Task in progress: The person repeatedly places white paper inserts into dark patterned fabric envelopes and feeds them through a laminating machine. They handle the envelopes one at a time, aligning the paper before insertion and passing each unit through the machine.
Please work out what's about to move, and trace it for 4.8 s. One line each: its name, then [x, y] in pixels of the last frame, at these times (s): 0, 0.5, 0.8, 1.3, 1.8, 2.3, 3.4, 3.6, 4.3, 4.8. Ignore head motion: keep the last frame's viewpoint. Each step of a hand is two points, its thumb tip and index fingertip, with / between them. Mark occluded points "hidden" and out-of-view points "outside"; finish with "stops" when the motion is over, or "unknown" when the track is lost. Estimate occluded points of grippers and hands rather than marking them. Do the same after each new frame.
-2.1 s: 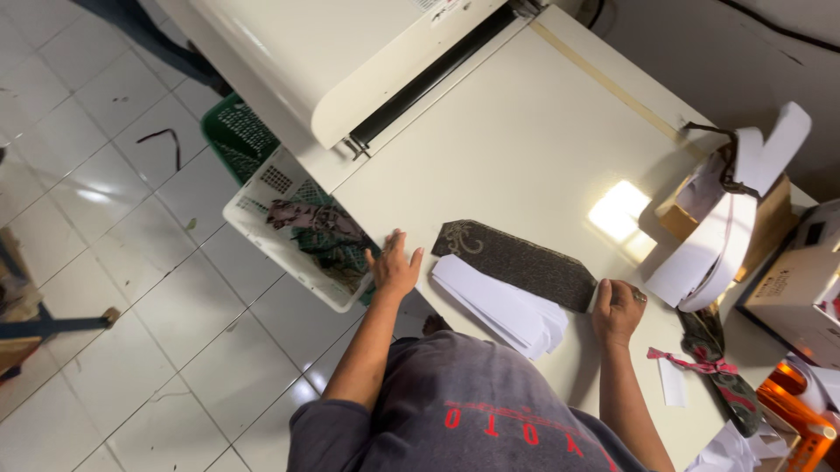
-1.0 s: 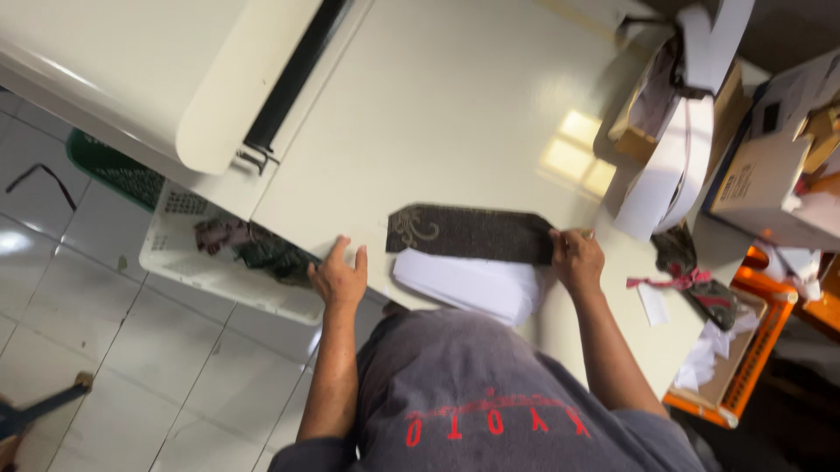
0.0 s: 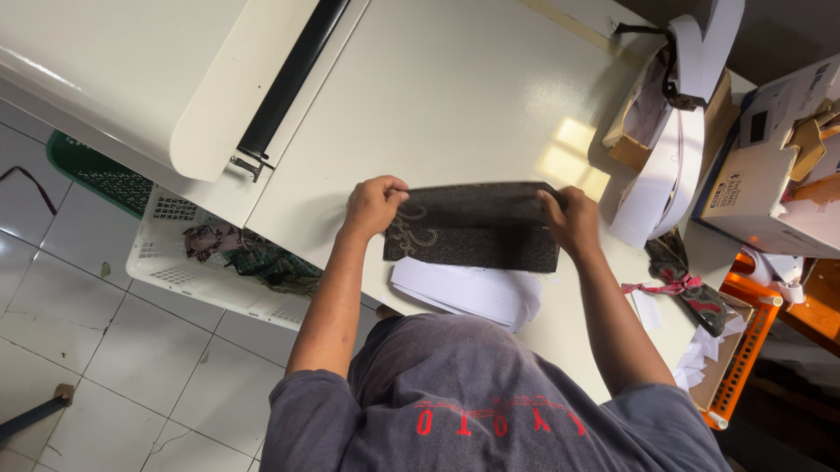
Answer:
dark patterned fabric piece: [472, 201] [444, 171] [444, 171] [444, 171] [444, 171] [444, 171] [392, 99] [336, 60] [300, 45] [300, 45]
white paper strip: [465, 288] [465, 288] [461, 282] [459, 232] [448, 167] [449, 168] [392, 90] [334, 53] [296, 36] [296, 36]
dark patterned fabric piece: [472, 245] [472, 245] [472, 245] [472, 245] [472, 245] [472, 245] [472, 245] [472, 245] [472, 245] [477, 227]
left hand: [407, 193]/[405, 189] [410, 213]/[395, 191] [432, 266]/[412, 233] [413, 229]/[405, 228] [398, 174]/[384, 179] [398, 175]/[384, 181] [353, 210]/[344, 221] [355, 213]/[346, 223] [357, 202]/[347, 211] [345, 186]/[337, 195]
right hand: [541, 194]/[553, 203] [470, 299]/[475, 270] [474, 299]/[474, 282] [513, 235]/[517, 236] [504, 157]/[514, 155] [506, 159]/[512, 158] [397, 133]/[403, 97] [346, 92]/[345, 53] [525, 205]/[535, 197] [550, 218]/[566, 221]

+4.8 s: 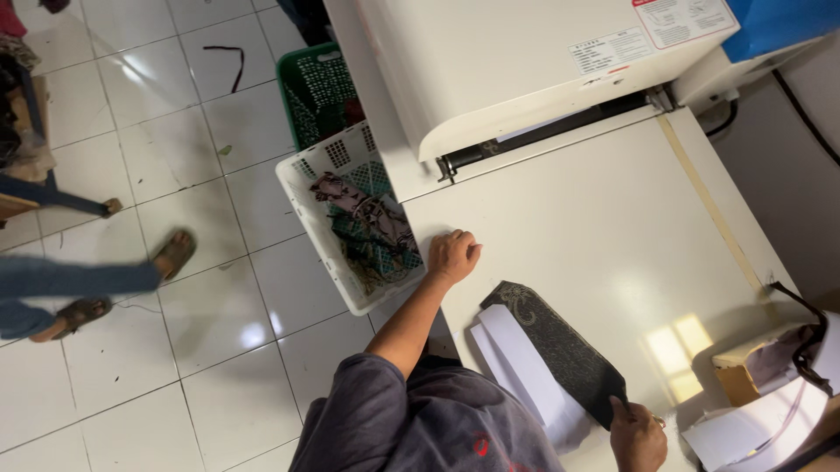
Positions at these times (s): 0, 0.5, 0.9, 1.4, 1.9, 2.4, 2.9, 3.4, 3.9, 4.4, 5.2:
dark patterned fabric piece: [556, 350] [560, 349] [559, 354] [592, 352] [574, 295] [569, 295] [569, 295] [569, 295] [569, 295] [569, 295] [578, 296]
white paper strip: [528, 374] [528, 374] [528, 374] [528, 374] [528, 374] [529, 374] [566, 319] [576, 294] [578, 295] stops
left hand: [485, 241]/[474, 243] [485, 241]/[476, 242] [501, 253]/[492, 246] [530, 329]/[533, 313] [524, 266]/[523, 236] [517, 325]/[519, 290] [519, 284]/[517, 280] [527, 267]/[514, 255] stops
right hand: [614, 392]/[626, 406] [620, 391]/[632, 390] [620, 400]/[631, 398] [657, 388]/[663, 383] [609, 333]/[629, 328] [518, 399]/[526, 390] [592, 353]/[595, 353] [606, 322]/[613, 329] [608, 325]/[619, 331] [608, 327]/[621, 332] [581, 318]/[598, 312]

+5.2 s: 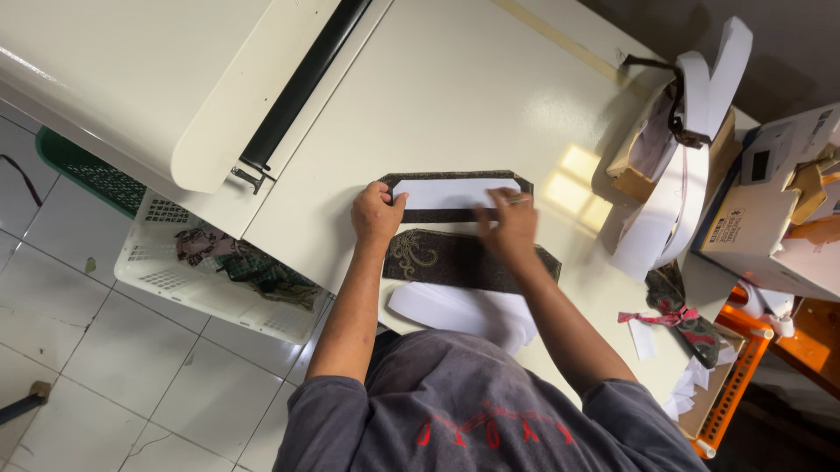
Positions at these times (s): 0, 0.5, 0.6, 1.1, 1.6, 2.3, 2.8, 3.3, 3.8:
dark patterned fabric piece: [454, 197] [425, 155] [406, 132] [308, 59] [289, 54] [289, 54] hidden hidden hidden
white paper strip: [455, 193] [428, 148] [410, 125] [313, 55] [298, 49] [298, 49] hidden hidden hidden
dark patterned fabric piece: [470, 261] [470, 261] [470, 261] [470, 261] [470, 261] [470, 261] [470, 261] [470, 261] [493, 247]
left hand: [407, 194]/[388, 190] [345, 213]/[325, 206] [346, 215]/[324, 207] [349, 220]/[329, 213] [349, 208]/[328, 201] [335, 186]/[317, 178] [328, 185]/[313, 180] [347, 173]/[329, 166] [466, 250]/[468, 226]
right hand: [479, 204]/[491, 188] [423, 190]/[434, 156] [410, 167]/[418, 132] [323, 98]/[326, 61] [459, 176]/[461, 151] [538, 238]/[555, 234] [531, 223]/[547, 222] [530, 219]/[546, 219] [551, 197]/[563, 198]

